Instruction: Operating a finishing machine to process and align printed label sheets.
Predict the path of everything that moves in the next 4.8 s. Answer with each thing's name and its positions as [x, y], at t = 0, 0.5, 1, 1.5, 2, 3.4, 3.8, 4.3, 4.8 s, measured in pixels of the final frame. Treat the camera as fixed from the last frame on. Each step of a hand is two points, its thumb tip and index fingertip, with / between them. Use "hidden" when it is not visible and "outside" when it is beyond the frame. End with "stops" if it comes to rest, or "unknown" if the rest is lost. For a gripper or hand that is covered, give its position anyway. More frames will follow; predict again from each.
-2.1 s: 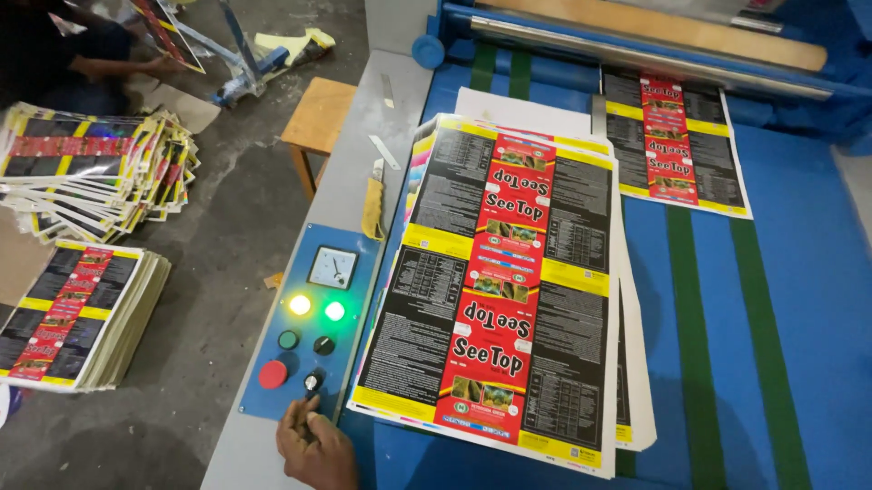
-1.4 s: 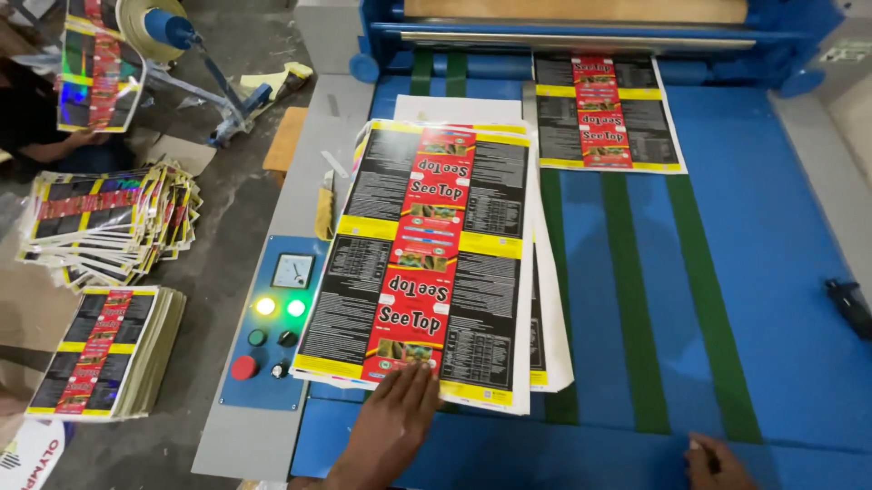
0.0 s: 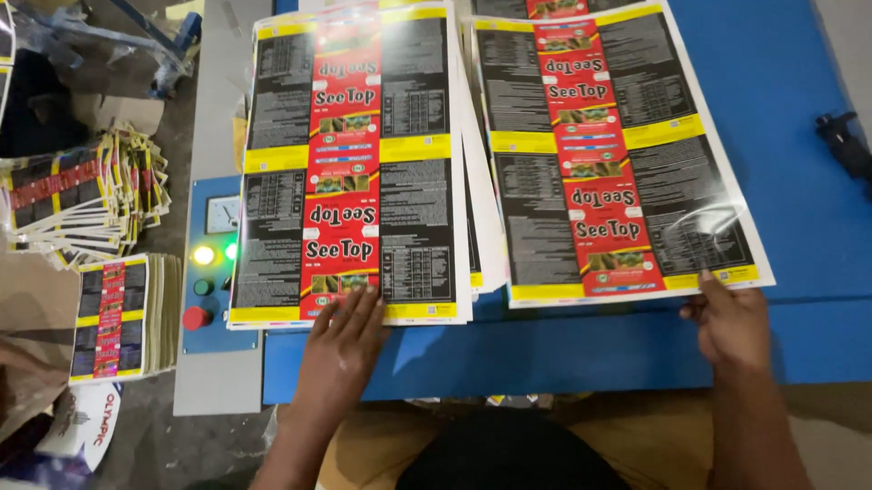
SeeTop printed label sheet: [590, 144] [592, 163] [590, 169] [575, 153] [575, 154] [569, 150] [569, 146] [560, 114] [557, 69]
left hand: [388, 338]/[378, 301] [275, 341]/[270, 336] [256, 317]/[244, 319] [242, 301]/[223, 299] [244, 305]/[221, 309] stops
right hand: [704, 273]/[703, 265] [688, 280]/[683, 277] [720, 298]/[705, 285] [682, 273]/[678, 262] [680, 271]/[673, 264] [678, 255]/[671, 251] [676, 250]/[668, 245] [664, 221]/[656, 216] [648, 170]/[642, 167]

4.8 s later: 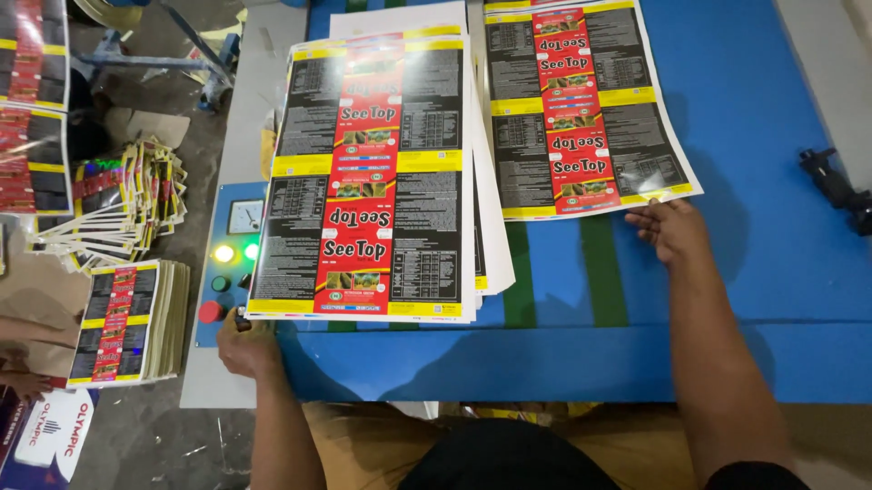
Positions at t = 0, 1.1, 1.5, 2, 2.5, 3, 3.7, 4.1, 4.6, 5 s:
SeeTop printed label sheet: [572, 103] [502, 44] stops
SeeTop printed label sheet: [362, 165] [346, 177] [326, 187] [312, 214] [562, 196] [565, 200] [510, 161] stops
SeeTop printed label sheet: hidden hidden hidden [283, 190] [283, 190] [360, 175] [352, 172] [384, 201] [425, 208] [500, 196]
left hand: [261, 312]/[237, 311] [369, 332]/[374, 298] [353, 315]/[349, 311] [470, 354]/[483, 319] [395, 329]/[387, 294] [369, 317]/[374, 308] [356, 309]/[361, 293] [453, 341]/[464, 313] [460, 340]/[449, 315] [409, 327]/[379, 288]
right hand: [651, 200]/[645, 198] [605, 308]/[597, 298] [554, 320]/[544, 302] [539, 307]/[527, 307] [695, 326]/[690, 317] [669, 311]/[660, 311] [669, 293]/[657, 290] [557, 334]/[547, 316] [585, 319]/[574, 313] [649, 326]/[636, 326]

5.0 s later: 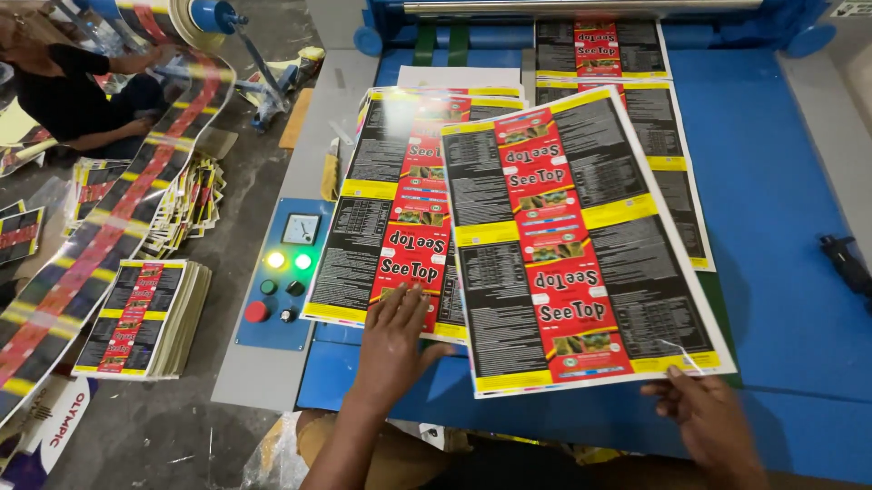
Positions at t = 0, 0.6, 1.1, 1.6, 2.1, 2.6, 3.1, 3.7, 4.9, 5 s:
SeeTop printed label sheet: [550, 226] [629, 266] [631, 297] [632, 290] [623, 265] [616, 239] [581, 59] stops
SeeTop printed label sheet: [416, 195] [429, 194] [428, 184] [430, 181] [428, 177] [424, 178] [423, 186] [480, 230] [549, 259] [551, 260]
left hand: [446, 340]/[423, 299] [420, 316]/[422, 302] [420, 325]/[420, 304] [424, 314]/[424, 298] [423, 308]/[424, 292] [417, 309]/[419, 294] [415, 310]/[417, 295] [450, 350]/[446, 345] [293, 313]/[277, 314] [293, 313]/[278, 314]
right hand: [672, 369]/[658, 368] [755, 431]/[744, 421] [751, 460]/[741, 449] [742, 452]/[736, 440] [719, 413]/[714, 402] [706, 365]/[699, 357] [703, 367]/[700, 356] [594, 353]/[583, 349] [675, 399]/[667, 394] [675, 400]/[666, 394]

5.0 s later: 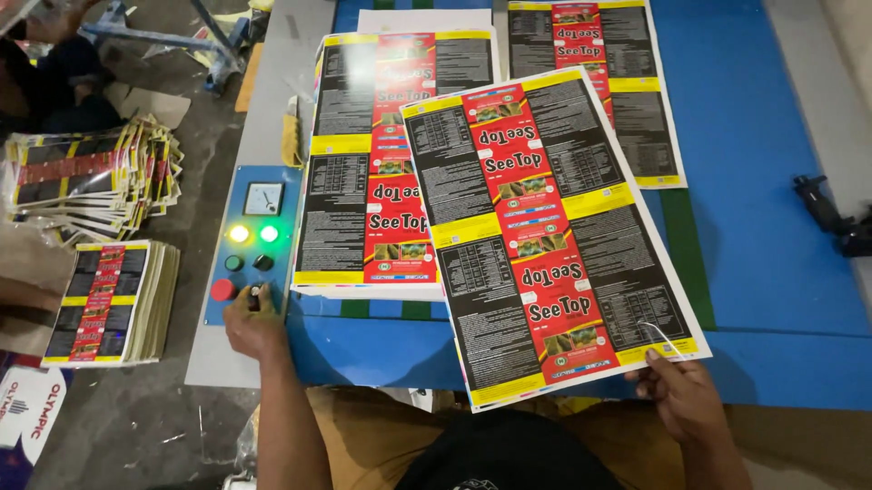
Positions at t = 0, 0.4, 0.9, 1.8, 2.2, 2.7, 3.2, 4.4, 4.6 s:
SeeTop printed label sheet: [533, 220] [555, 218] [616, 253] [591, 235] [575, 183] [575, 105] outside stops
SeeTop printed label sheet: [386, 144] [386, 144] [386, 144] [386, 144] [386, 144] [386, 144] [386, 144] [483, 154] [589, 179]
left hand: [266, 288]/[250, 289] [269, 288]/[247, 292] [266, 287]/[248, 290] [263, 294]/[243, 297] [265, 289]/[247, 291] [262, 292]/[245, 294] [318, 287]/[299, 278] [502, 325]/[502, 300] [459, 309]/[448, 266]
right hand: [654, 353]/[645, 348] [672, 358]/[666, 350] [719, 404]/[715, 393] [711, 368]/[710, 356] [692, 308]/[689, 305] [653, 206]/[648, 199] [645, 223]/[648, 213] [636, 316]/[630, 312] [703, 337]/[698, 326]

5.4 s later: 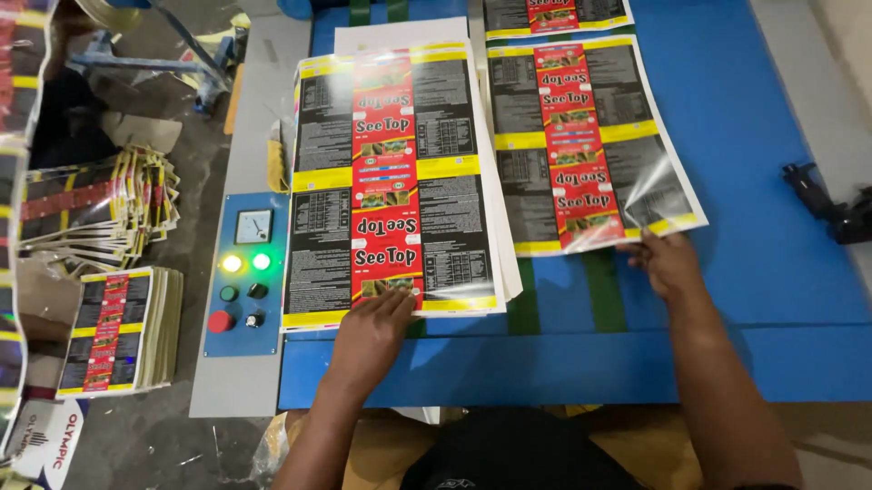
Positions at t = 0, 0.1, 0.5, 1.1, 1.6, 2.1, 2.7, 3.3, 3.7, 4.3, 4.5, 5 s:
SeeTop printed label sheet: [572, 137] [576, 123] [598, 47] [598, 47] [598, 47] [598, 47] [598, 47] [598, 47] hidden hidden hidden hidden
SeeTop printed label sheet: [384, 174] [388, 174] [392, 184] [512, 196] [624, 236] [608, 206] [610, 122] stops
SeeTop printed label sheet: hidden hidden hidden [371, 174] [392, 167] [395, 166] [391, 172] [460, 204] [575, 219] [607, 257] [604, 249] [591, 200]
SeeTop printed label sheet: hidden hidden hidden hidden hidden hidden hidden [325, 175] [325, 175] [398, 167] stops
left hand: [405, 316]/[409, 298] [406, 318]/[411, 299] [405, 308]/[409, 287] [461, 320]/[460, 295] [401, 305]/[402, 284] [403, 306]/[403, 292] [378, 294]/[381, 279] [509, 353]/[507, 326] [407, 315]/[398, 277] [388, 297]/[387, 292] [396, 311]/[395, 299] [383, 305]/[386, 292]
right hand: [645, 230]/[638, 222] [642, 212]/[636, 205] [624, 272]/[619, 260] [634, 309]/[627, 301] [715, 365]/[711, 356] [666, 318]/[658, 310] [653, 288]/[653, 273] [573, 311]/[568, 307] [687, 347]/[686, 335] [702, 381]/[698, 377] [688, 372]/[686, 364] [658, 307]/[653, 302]

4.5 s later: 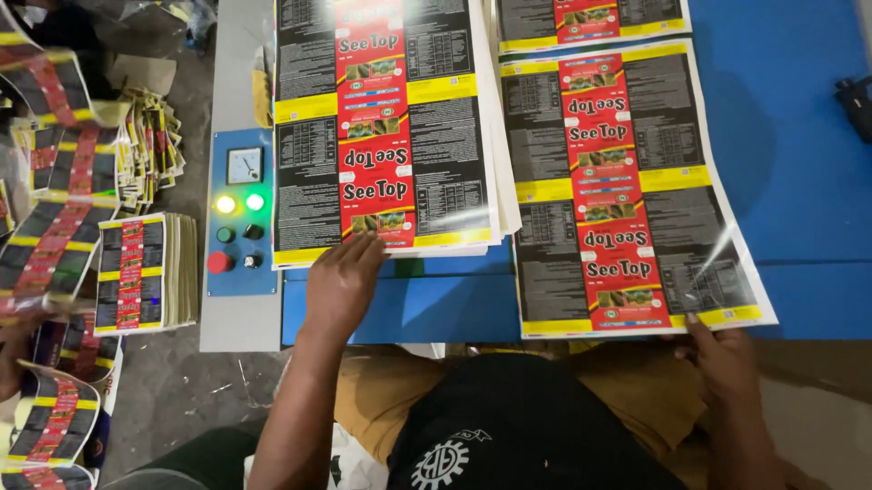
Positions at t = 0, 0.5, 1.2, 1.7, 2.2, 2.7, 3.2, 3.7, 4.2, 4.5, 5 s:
SeeTop printed label sheet: [605, 186] [593, 132] outside outside outside outside outside outside hidden hidden hidden
SeeTop printed label sheet: [373, 99] [367, 102] [440, 138] [571, 142] [614, 194] [617, 192] [619, 173] [594, 106] [593, 31] stops
SeeTop printed label sheet: hidden hidden [375, 93] [375, 93] [375, 93] [375, 93] [375, 93] [365, 93] [371, 102] [372, 110] [446, 134]
left hand: [381, 256]/[380, 244] [368, 250]/[371, 238] [488, 302]/[505, 273] [247, 271]/[242, 270] [268, 261]/[252, 271] [261, 267]/[246, 268] [302, 257]/[289, 248] [409, 251]/[400, 222] [391, 237]/[387, 235] [368, 215]/[367, 208] [505, 299]/[508, 274]
right hand: [691, 316]/[690, 307] [664, 249]/[659, 244] [549, 262]/[538, 254] [677, 288]/[673, 283] [711, 330]/[706, 324] [705, 329]/[701, 322] [693, 311]/[689, 303] [657, 220]/[654, 211] [647, 236]/[647, 220] [600, 266]/[595, 248] [557, 260]/[547, 256]

